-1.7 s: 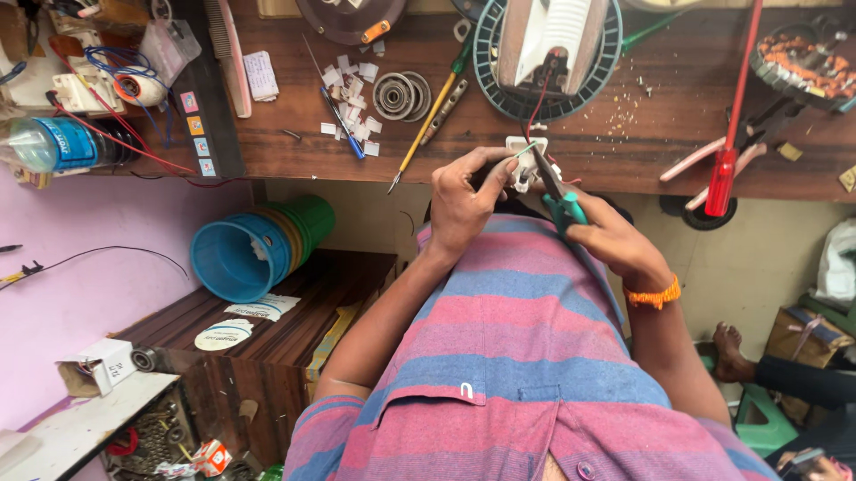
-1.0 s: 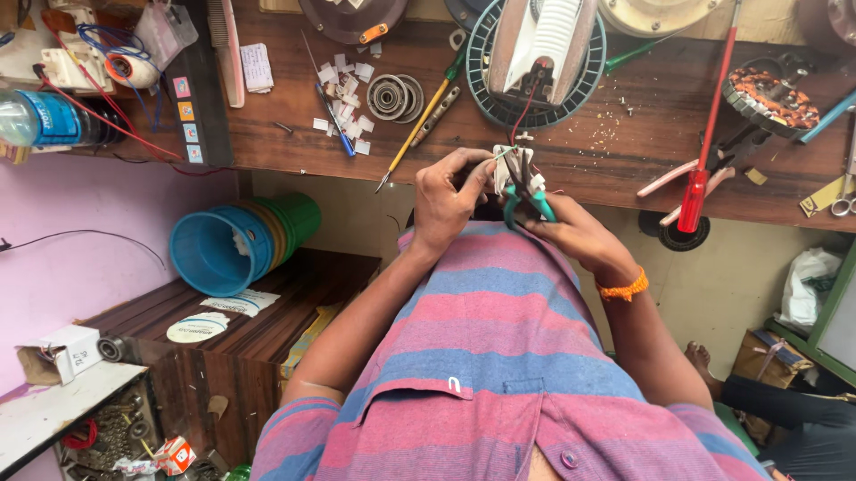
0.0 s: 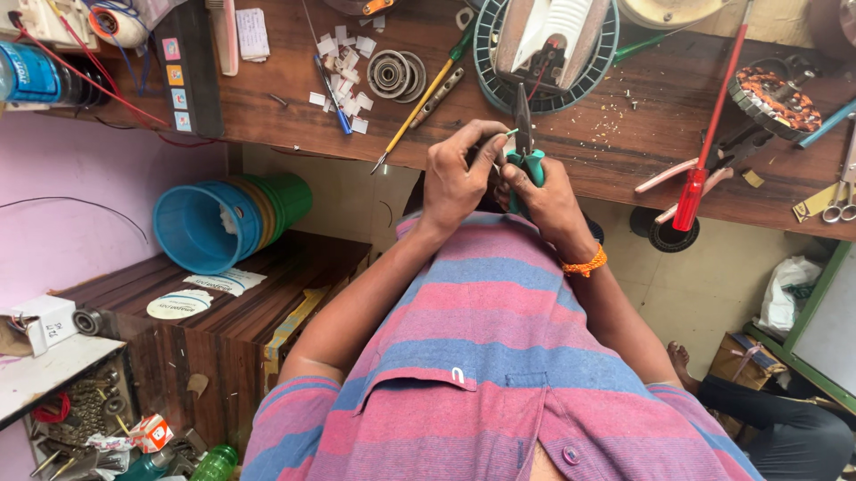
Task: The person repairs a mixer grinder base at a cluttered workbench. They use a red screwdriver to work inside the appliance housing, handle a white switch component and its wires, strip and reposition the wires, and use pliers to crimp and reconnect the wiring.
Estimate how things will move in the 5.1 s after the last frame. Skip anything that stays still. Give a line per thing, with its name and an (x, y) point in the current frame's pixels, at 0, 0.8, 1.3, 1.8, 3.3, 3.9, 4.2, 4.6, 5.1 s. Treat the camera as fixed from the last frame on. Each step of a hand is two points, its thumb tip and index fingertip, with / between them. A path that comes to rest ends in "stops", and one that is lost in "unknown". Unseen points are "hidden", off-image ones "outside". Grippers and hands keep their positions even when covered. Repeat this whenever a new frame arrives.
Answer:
teal-handled pliers: (524, 147) (638, 132) (640, 148) stops
white switch housing: (508, 160) (506, 184) stops
red and black mixer lead wires: (536, 86) (536, 86) (542, 95) (534, 100) (497, 140) (519, 130) (523, 128) stops
left hand: (501, 139)/(503, 132) (433, 105)/(429, 107) (497, 142)/(506, 111) (502, 139)/(501, 122) (472, 158)/(457, 173) (487, 163)/(480, 153) (488, 147)/(469, 162) (495, 162)/(484, 156) (491, 149)/(460, 159)
right hand: (503, 166)/(500, 176) (615, 146)/(623, 129) (517, 124)/(522, 117) (511, 136)/(514, 128) (476, 179)/(484, 170) (491, 164)/(503, 158) (490, 162)/(502, 160) (489, 167)/(504, 158) (487, 162)/(497, 157)

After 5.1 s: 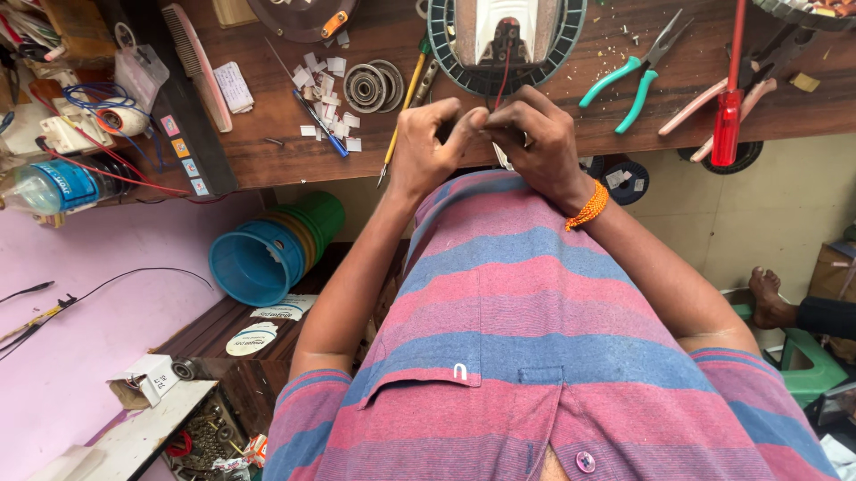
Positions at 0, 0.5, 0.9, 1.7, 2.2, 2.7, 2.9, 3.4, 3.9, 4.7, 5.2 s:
red and black mixer lead wires: (503, 80) (504, 80) (504, 78) (509, 73) (514, 73) (515, 72) (515, 71) (517, 67) (518, 63) (518, 63) (513, 68)
left hand: (482, 114)/(455, 133) (489, 137)/(472, 134) (492, 146)/(457, 120) (484, 131)/(475, 123) (490, 105)/(474, 127) (481, 125)/(479, 118) (483, 129)/(471, 103) (479, 108)/(472, 118) (480, 128)/(491, 108) (489, 111)/(485, 107) (500, 98)/(478, 115)
right hand: (484, 129)/(491, 121) (483, 135)/(497, 126) (488, 131)/(495, 122) (487, 126)/(499, 116) (489, 116)/(500, 110) (492, 123)/(500, 114) (499, 111)/(507, 108) (485, 120)/(495, 110) (503, 114)/(508, 110) (496, 117)/(506, 103) (497, 108)/(512, 104)

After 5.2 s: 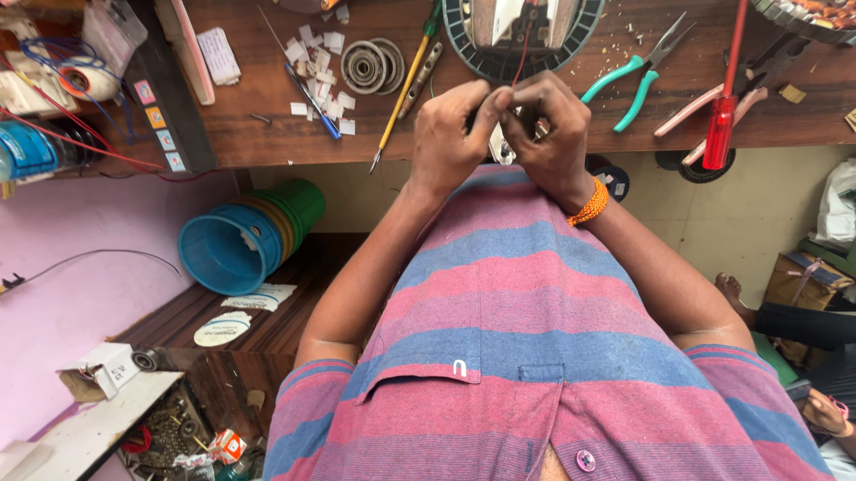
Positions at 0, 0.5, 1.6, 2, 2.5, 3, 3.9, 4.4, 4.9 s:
red and black mixer lead wires: (519, 65) (521, 63) (522, 44) (521, 45) (517, 53) (520, 51) (523, 62) (544, 55) (542, 51)
left hand: (504, 95)/(480, 110) (497, 105)/(489, 106) (509, 103)/(524, 63) (516, 96)/(510, 68) (505, 92)/(504, 83) (488, 95)/(496, 84) (496, 114)/(487, 91) (438, 111)/(431, 108) (449, 99)/(449, 91)
right hand: (499, 104)/(514, 102) (499, 110)/(508, 97) (533, 74)/(530, 75) (523, 90)/(519, 82) (521, 88)/(554, 92) (510, 103)/(525, 71) (512, 105)/(521, 99) (541, 91)/(552, 87) (539, 92)/(549, 84)

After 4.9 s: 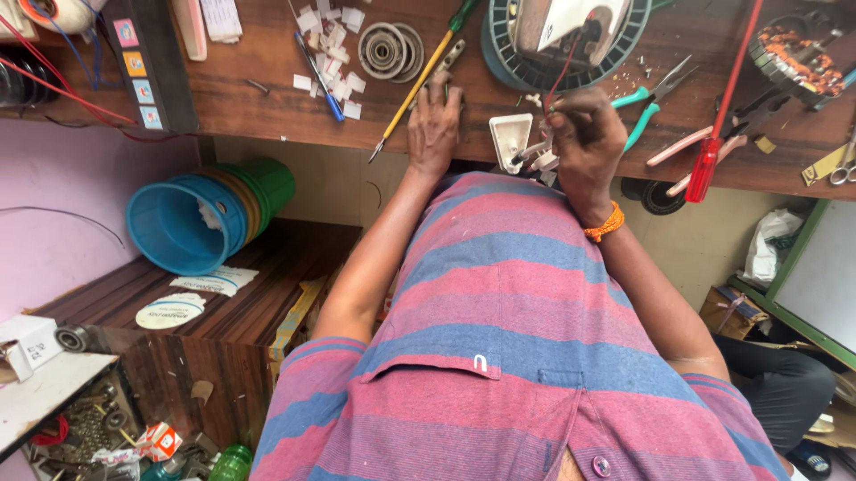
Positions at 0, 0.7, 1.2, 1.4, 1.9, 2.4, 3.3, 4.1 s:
red and black mixer lead wires: (559, 76) (556, 79) (551, 79) (550, 80) (552, 80) (554, 80) (548, 85) (543, 89)
left hand: (452, 104)/(454, 96) (496, 111)/(505, 105) (494, 115)/(502, 111) (498, 115)/(504, 113) (502, 113)/(508, 112) (495, 107)/(500, 105) (497, 117)/(502, 118) (494, 118)/(500, 115)
right hand: (551, 114)/(561, 108) (536, 120)/(535, 111) (538, 121)/(529, 112) (536, 119)/(528, 112) (535, 121)/(526, 113) (535, 119)/(535, 106) (527, 125)/(523, 118) (520, 127)/(529, 120)

